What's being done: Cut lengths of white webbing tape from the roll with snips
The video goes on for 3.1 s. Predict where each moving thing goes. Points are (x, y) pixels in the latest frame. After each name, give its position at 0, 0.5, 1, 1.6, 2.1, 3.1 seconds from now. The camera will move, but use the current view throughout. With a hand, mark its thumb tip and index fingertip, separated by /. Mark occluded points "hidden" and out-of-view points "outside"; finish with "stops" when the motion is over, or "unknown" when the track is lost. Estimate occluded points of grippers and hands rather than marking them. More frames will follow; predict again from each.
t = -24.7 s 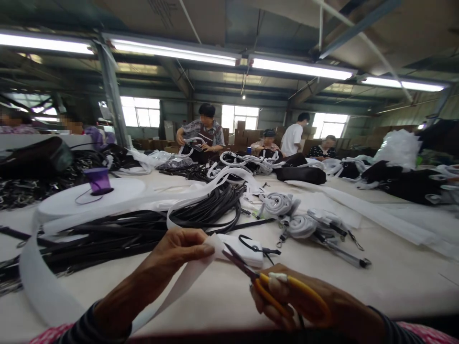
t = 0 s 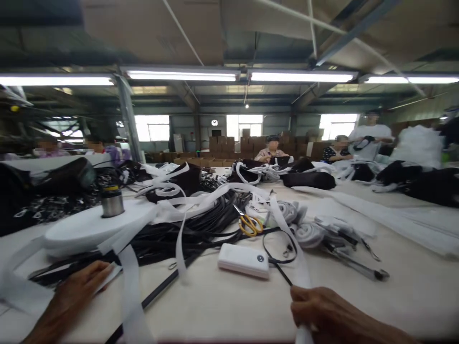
white webbing tape strip: (298, 263) (220, 208) (193, 219) hidden hidden hidden
right hand: (313, 330)/(305, 338) (247, 181)/(255, 194) (212, 195)/(211, 193) (100, 197)/(116, 186) unknown

